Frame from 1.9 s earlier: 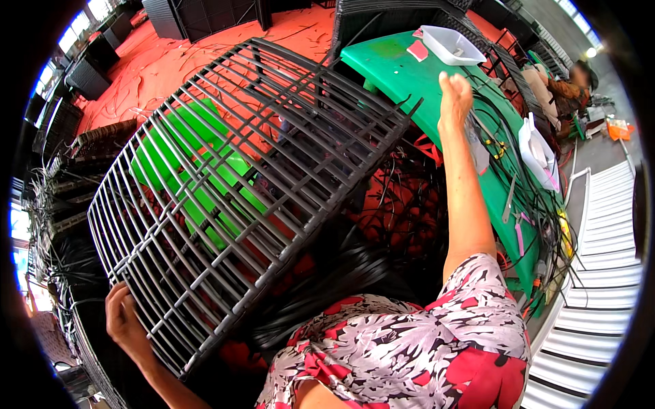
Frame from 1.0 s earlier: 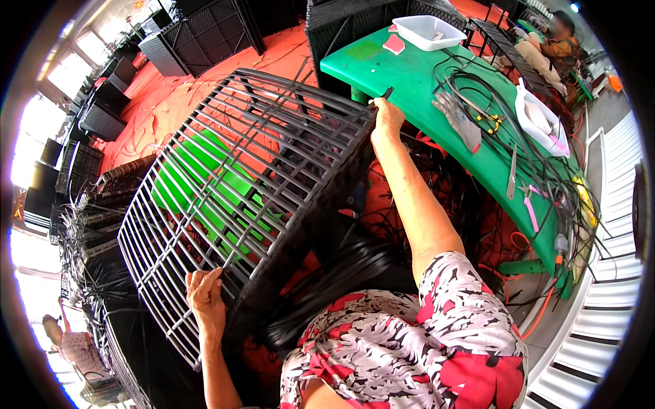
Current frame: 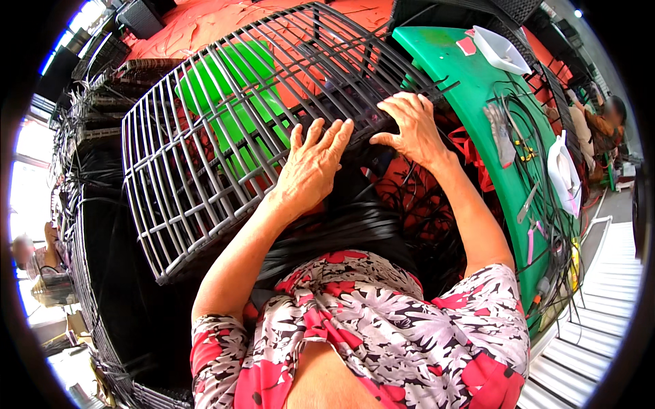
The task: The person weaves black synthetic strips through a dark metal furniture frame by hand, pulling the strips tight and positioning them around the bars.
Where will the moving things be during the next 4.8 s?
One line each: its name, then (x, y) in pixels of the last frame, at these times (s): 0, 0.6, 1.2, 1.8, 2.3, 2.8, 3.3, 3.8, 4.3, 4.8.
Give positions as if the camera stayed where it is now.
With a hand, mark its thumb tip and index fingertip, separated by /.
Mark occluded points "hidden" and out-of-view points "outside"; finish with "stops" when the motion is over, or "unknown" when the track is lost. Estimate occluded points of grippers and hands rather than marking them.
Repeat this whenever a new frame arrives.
dark metal furniture frame with woven strips: (268, 123) (264, 129) (250, 128) (249, 133) (253, 134) (257, 152) (257, 152) (257, 152) (262, 138) (252, 129)
left hand: (335, 164)/(348, 122) (317, 197)/(315, 157) (303, 210)/(306, 172) (301, 210)/(291, 167) (289, 225)/(279, 195) (301, 258)/(293, 241) (320, 259)/(314, 251) (267, 260)/(245, 233) (264, 234)/(247, 204) (259, 232)/(253, 207)
right hand: (374, 141)/(383, 103) (385, 160)/(391, 138) (378, 179)/(385, 155) (357, 170)/(369, 128) (311, 220)/(308, 232) (377, 196)/(376, 192) (336, 242)/(329, 241) (304, 213)/(306, 204) stops

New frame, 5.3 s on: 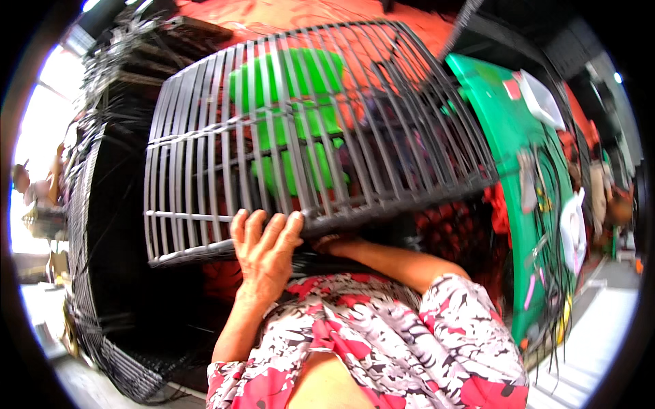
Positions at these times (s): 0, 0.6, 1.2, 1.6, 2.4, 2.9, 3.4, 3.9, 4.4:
dark metal furniture frame with woven strips: (302, 133) (362, 133) (364, 131) (344, 128) (297, 116) (276, 119) (279, 133) (291, 148) (276, 150)
black synthetic strip: (322, 217) (322, 217) (322, 217) (354, 189) (298, 211) (296, 220) stops
left hand: (298, 239)/(299, 215) (378, 239)/(389, 193) (462, 208)/(471, 161) (459, 202)/(462, 169) (468, 196)/(470, 173) (422, 209)/(432, 180) (361, 219)/(360, 177) (328, 236)/(317, 198) (289, 243)/(276, 215)
right hand: (306, 244)/(305, 235) (458, 230)/(467, 210) (513, 163)/(518, 153) (501, 153)/(496, 150) (500, 166)/(507, 169) (449, 196)/(456, 173) (413, 205)/(424, 176) (391, 219)/(393, 191) (337, 232)/(331, 207)

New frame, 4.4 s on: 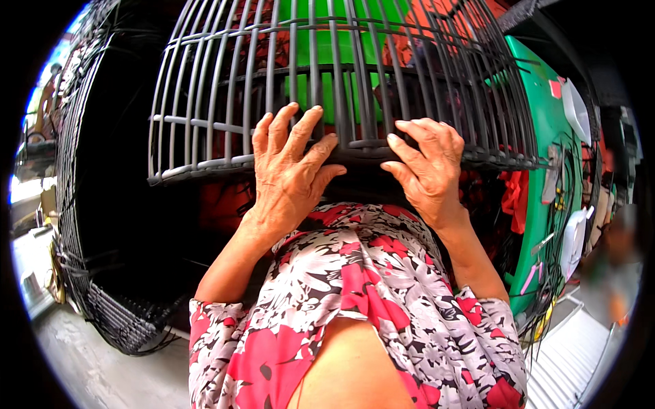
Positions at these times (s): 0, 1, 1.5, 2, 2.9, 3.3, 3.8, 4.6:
dark metal furniture frame with woven strips: (343, 61) (288, 63) (282, 66) (245, 75) (214, 88) (216, 96) (214, 99) (210, 98)
black synthetic strip: (353, 145) (353, 145) (353, 145) (306, 141) (337, 140) (312, 151) (305, 151) (275, 165)
left hand: (335, 169)/(329, 133) (242, 169)/(227, 134) (153, 119)/(160, 109) (153, 150)/(156, 161) (170, 155)/(187, 151) (163, 159)/(168, 141) (174, 161)/(174, 157) (158, 155)/(169, 155)
right hand: (391, 167)/(395, 137) (280, 167)/(258, 138) (220, 166)/(192, 128) (206, 167)/(184, 150) (206, 165)/(182, 151) (207, 162)/(179, 149) (206, 161)/(179, 148) (207, 156)/(182, 145)

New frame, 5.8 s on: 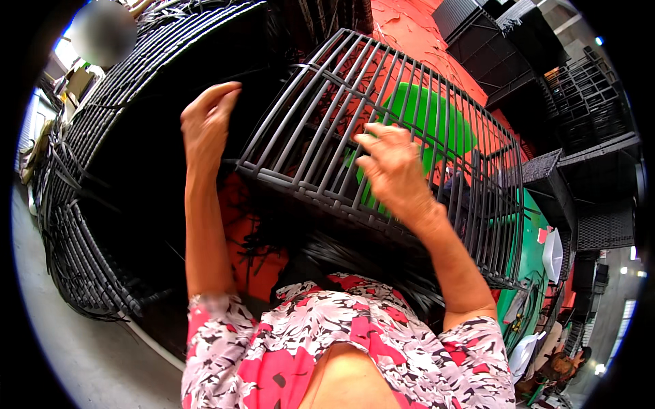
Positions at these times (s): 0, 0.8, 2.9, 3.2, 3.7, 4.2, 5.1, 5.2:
black synthetic strip: (420, 131) (402, 125) (401, 131) stops
left hand: (229, 94)/(234, 86) (281, 60)/(283, 66) (273, 62)/(271, 68) (263, 62)/(269, 64) (269, 63)/(278, 60) (271, 61)/(278, 57) (268, 56)/(272, 58) (268, 59)/(273, 61)
right hand: (360, 161)/(360, 138) (414, 134)/(415, 121) (515, 208)/(509, 207) (516, 209)/(510, 210) stops

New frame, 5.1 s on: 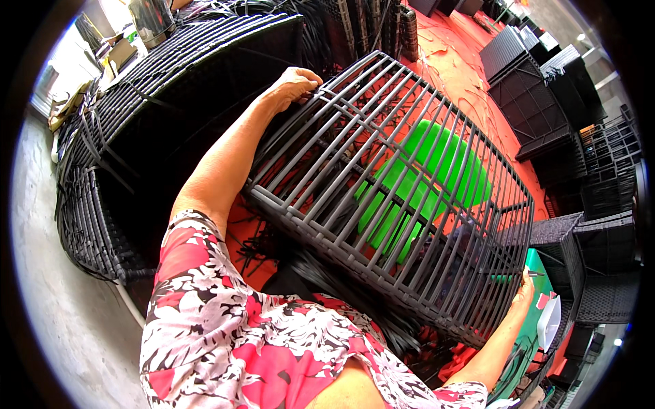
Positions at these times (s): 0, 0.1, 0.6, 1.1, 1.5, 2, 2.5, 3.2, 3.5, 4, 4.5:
dark metal furniture frame with woven strips: (407, 189) (407, 190) (407, 190) (402, 189) (402, 189) (394, 199) (401, 210) (398, 209) (393, 192) (404, 209) (391, 193)
black synthetic strip: (428, 176) (427, 176) (427, 177) (424, 178) (426, 178) (426, 186) (441, 198) (433, 191) (416, 176) (440, 198) (419, 180)
left hand: (317, 84)/(321, 87) (317, 87)/(321, 90) (317, 91)/(316, 98) (312, 90)/(320, 94) (314, 93)/(322, 98) (310, 95)/(320, 99) (306, 93)/(312, 102) (295, 87)/(300, 98) (313, 91)/(315, 98) (312, 86)/(316, 100) (292, 81)/(297, 88)
right hand: (527, 268)/(524, 266) (527, 268)/(524, 265) (526, 269)/(524, 266) (528, 270)/(524, 268) (527, 270)/(523, 270) (522, 268)/(521, 266) (521, 265)/(519, 267) (524, 263)/(518, 266) (520, 280)/(514, 277) (526, 270)/(521, 269) (520, 268)/(514, 263)

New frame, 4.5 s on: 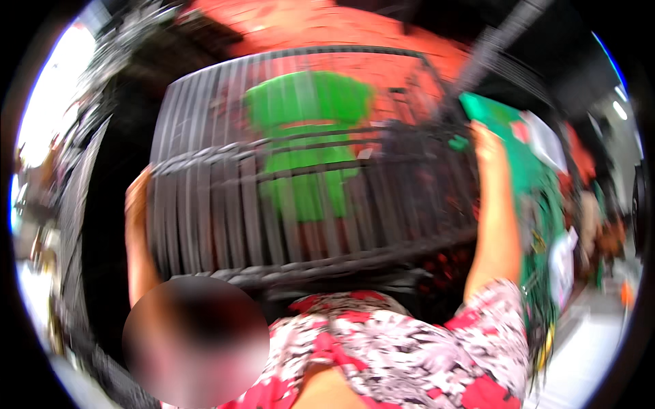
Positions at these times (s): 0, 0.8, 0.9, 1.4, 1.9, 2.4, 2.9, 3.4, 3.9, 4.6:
dark metal furniture frame with woven strips: (312, 158) (322, 145) stops
black synthetic strip: (297, 141) (324, 135) (324, 135) (321, 133) (339, 129) (347, 125) (328, 129) (316, 125) (311, 132) (324, 146)
left hand: (148, 166)/(158, 164) (245, 157)/(241, 135) (277, 155)/(276, 132) (295, 140)/(289, 127) (330, 143)/(331, 123) (352, 130)/(352, 112) (385, 128)/(382, 119) (373, 132)/(368, 115) (187, 158)/(190, 137) (210, 263)/(224, 230)
right hand: (477, 125)/(469, 124) (407, 118)/(406, 102) (365, 138)/(359, 116) (348, 132)/(348, 124) (400, 138)/(387, 121) (426, 124)/(420, 108) (437, 124)/(430, 113) (463, 125)/(455, 113) (234, 141)/(234, 128) (433, 289)/(426, 282)

